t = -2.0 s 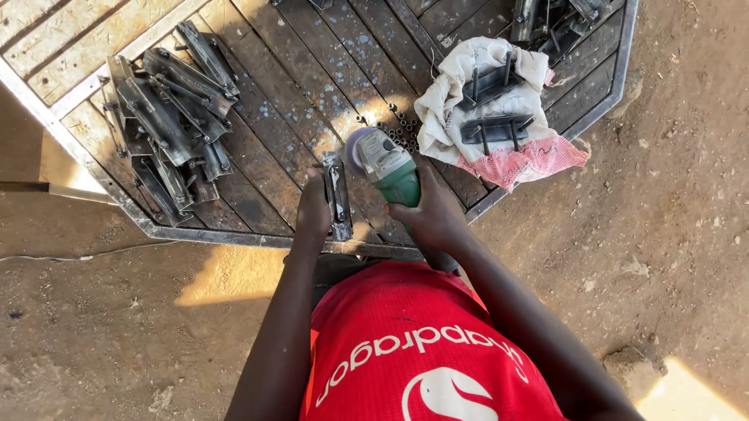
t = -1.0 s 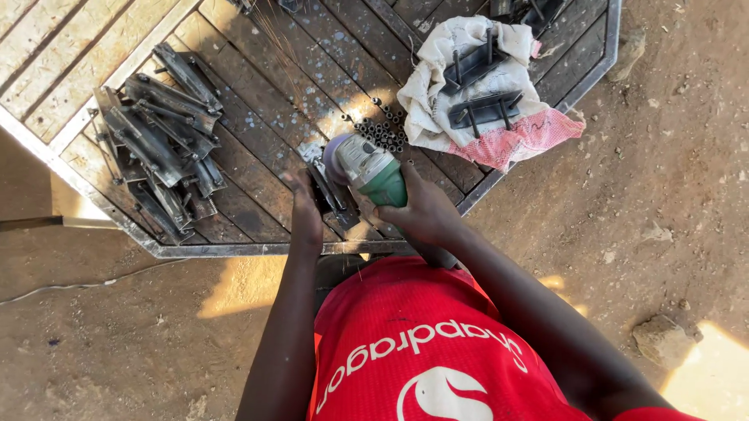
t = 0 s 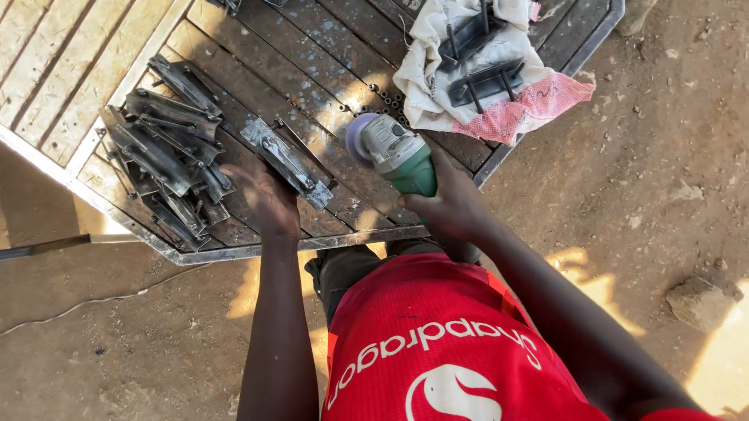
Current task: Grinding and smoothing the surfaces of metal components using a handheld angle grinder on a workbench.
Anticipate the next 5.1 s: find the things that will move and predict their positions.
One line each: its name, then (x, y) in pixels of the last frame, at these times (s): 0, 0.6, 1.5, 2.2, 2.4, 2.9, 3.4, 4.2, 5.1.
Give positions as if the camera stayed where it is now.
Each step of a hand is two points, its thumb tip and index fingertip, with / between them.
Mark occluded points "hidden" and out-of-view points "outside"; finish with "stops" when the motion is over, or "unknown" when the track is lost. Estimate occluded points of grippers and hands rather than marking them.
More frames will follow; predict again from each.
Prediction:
green and silver angle grinder: (400, 158) (380, 199) (410, 167) (404, 151) (410, 149) (390, 169) (389, 178) (400, 171) (387, 191)
steel latch bracket with bolts: (287, 163) (299, 164) (266, 183) (312, 189) (316, 187) (328, 184) (324, 185) (326, 190) (322, 198)
left hand: (226, 174)/(245, 149) (240, 168)/(268, 147) (232, 188)/(244, 173) (319, 156)/(302, 154) (270, 159)/(283, 157) (292, 156)/(313, 151) (298, 155)/(320, 152) (288, 161)/(300, 157) (293, 166)/(318, 167)
right hand: (398, 201)/(420, 163) (391, 239)/(402, 184) (407, 213)/(424, 171) (400, 193)/(421, 154) (406, 191)/(423, 152) (398, 210)/(397, 165) (405, 218)/(399, 169) (401, 201)/(402, 149) (398, 233)/(402, 184)

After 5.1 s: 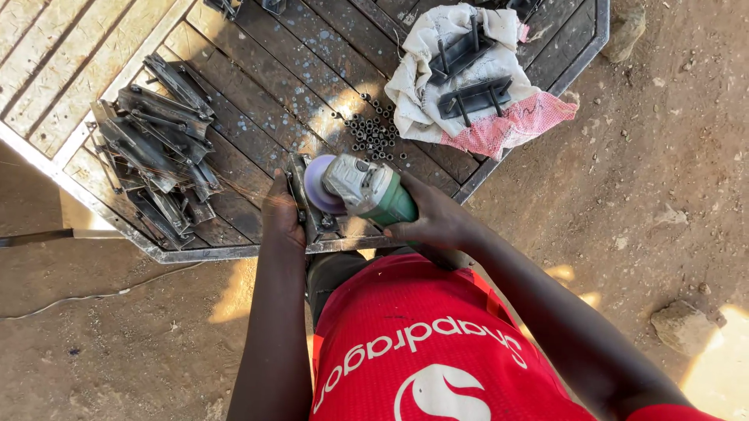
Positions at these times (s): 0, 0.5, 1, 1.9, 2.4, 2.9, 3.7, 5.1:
green and silver angle grinder: (370, 193) (362, 198) (364, 192) (384, 157) (368, 174) (374, 170) (359, 208) (357, 211)
steel latch bracket with bolts: (309, 199) (307, 204) (307, 200) (322, 207) (323, 235) (310, 228) (283, 187) (252, 177)
left hand: (281, 166)/(306, 168) (284, 162)/(306, 165) (278, 167)/(303, 172) (299, 171)/(320, 183) (322, 195)/(330, 212) (294, 187)/(319, 202) (251, 162)/(276, 162) (206, 160)/(232, 148)
right hand: (378, 235)/(386, 188) (374, 238)/(371, 181) (374, 235)/(372, 179) (386, 202)/(405, 162) (384, 213)/(385, 159) (388, 210)/(390, 154) (383, 243)/(376, 188) (380, 245)/(375, 197)

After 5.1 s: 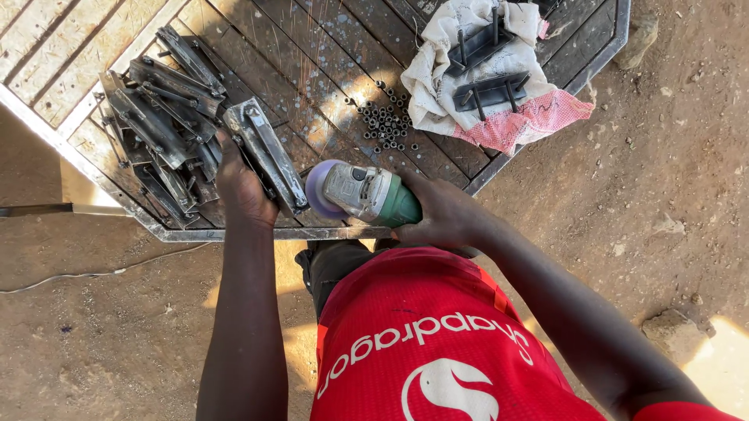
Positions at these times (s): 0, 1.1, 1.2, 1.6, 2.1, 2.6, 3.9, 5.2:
green and silver angle grinder: (372, 196) (366, 194) (363, 194) (368, 196) (375, 198) (376, 189) (393, 183) (366, 186)
steel latch bracket with bolts: (267, 157) (280, 169) (276, 168) (274, 167) (261, 156) (258, 153) (328, 207) (326, 203)
left hand: (222, 136)/(248, 125) (238, 137)/(268, 139) (234, 138)/(262, 138) (232, 138)/(260, 139) (217, 140)/(242, 128) (208, 135)/(233, 120) (323, 211)/(312, 196) (322, 198)/(322, 195)
right hand: (395, 232)/(390, 184) (389, 230)/(387, 180) (390, 232)/(387, 183) (391, 233)/(390, 183) (394, 233)/(392, 187) (389, 224)/(390, 184) (390, 219)/(412, 189) (372, 223)/(396, 179)

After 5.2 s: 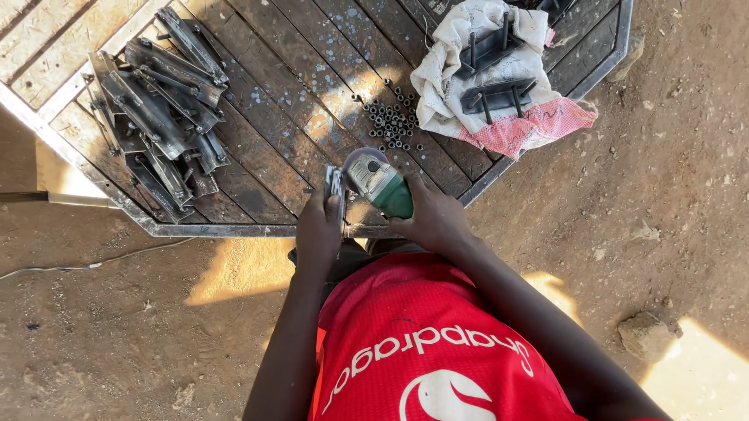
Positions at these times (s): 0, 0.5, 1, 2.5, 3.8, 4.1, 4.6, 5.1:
green and silver angle grinder: (379, 184) (388, 171) (382, 174) (395, 168) (393, 158) (390, 165) (401, 163) (384, 179)
steel latch bracket with bolts: (335, 199) (341, 198) (338, 192) (343, 197) (332, 176) (326, 174) (299, 175) (310, 161)
left hand: (333, 194)/(329, 191) (333, 184)/(334, 182) (324, 174)/(334, 177) (347, 192)/(339, 185) (339, 180)/(335, 170) (330, 182)/(326, 171) (301, 154)/(305, 161) (298, 140)/(297, 146)
right hand: (385, 221)/(409, 178) (395, 206)/(413, 171) (388, 208)/(410, 165) (399, 207)/(421, 162) (406, 201)/(420, 157) (401, 207)/(418, 161) (406, 210)/(425, 168) (395, 223)/(405, 163)

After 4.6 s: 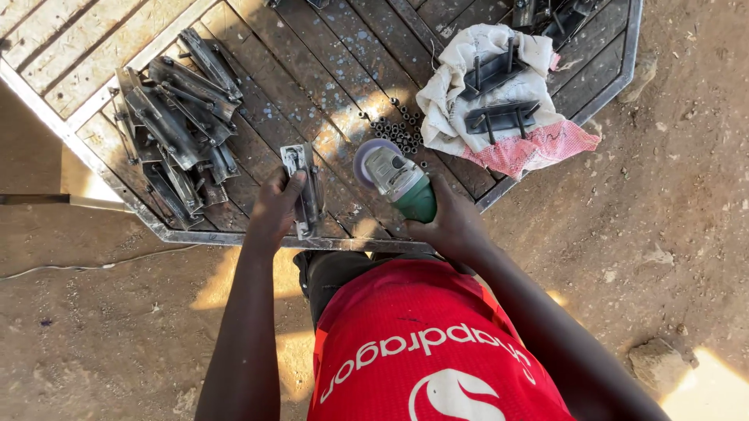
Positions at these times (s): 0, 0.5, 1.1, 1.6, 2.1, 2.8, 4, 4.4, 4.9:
green and silver angle grinder: (399, 182) (382, 197) (386, 200) (393, 182) (382, 190) (378, 195) (390, 199) (393, 199) (421, 175)
steel latch bracket with bolts: (302, 191) (313, 177) (279, 171) (310, 188) (315, 191) (316, 196) (309, 193) (314, 194) (323, 213)
left hand: (304, 171)/(308, 177) (302, 157)/(301, 162) (263, 156)/(261, 150) (280, 159)/(300, 164) (288, 158)/(311, 168) (291, 172)/(310, 178) (282, 163)/(302, 171) (292, 157)/(313, 169) (320, 193)/(321, 199)
right hand: (402, 228)/(423, 188) (391, 240)/(402, 182) (399, 240)/(410, 187) (399, 227)/(412, 184) (388, 233)/(395, 186) (387, 235)/(388, 172) (399, 240)/(393, 192) (404, 236)/(395, 191) (407, 211)/(419, 183)

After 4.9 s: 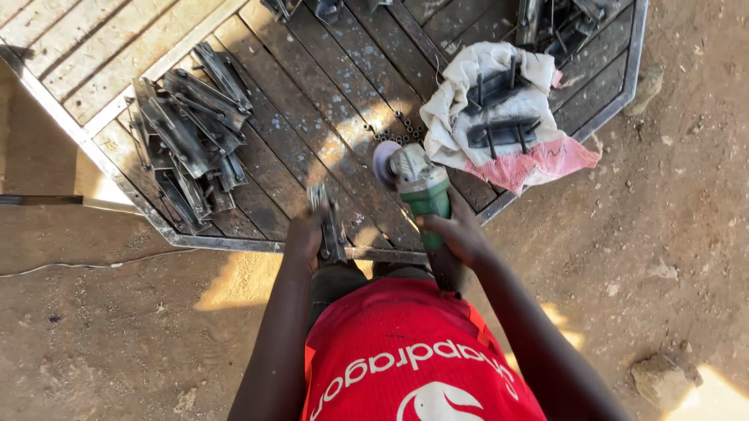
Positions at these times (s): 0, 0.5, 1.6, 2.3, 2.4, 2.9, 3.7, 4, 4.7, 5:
green and silver angle grinder: (421, 189) (424, 187) (325, 169) (284, 157) (282, 159) (294, 157) (294, 161) (283, 155) (271, 152) (274, 153)
steel latch bracket with bolts: (326, 222) (250, 32) hidden hidden hidden hidden hidden hidden hidden hidden
dark steel latch bracket: (176, 134) (176, 134) (184, 151) (213, 131) (234, 136) (272, 164) (251, 150) stops
left hand: (325, 203)/(325, 208) (208, 85)/(235, 74) (160, 123)/(177, 140) (179, 90)/(206, 117) (200, 101)/(228, 118) (256, 152)/(269, 154) (231, 127)/(241, 141) (242, 128)/(250, 135) stops
right hand: (408, 225)/(419, 197) (404, 217)/(423, 201) (302, 206)/(337, 188) (248, 193)/(303, 166) (248, 194)/(300, 164) (265, 193)/(311, 166) (274, 204)/(310, 173) (266, 198)/(301, 160) (260, 200)/(294, 151) (266, 198)/(296, 150)

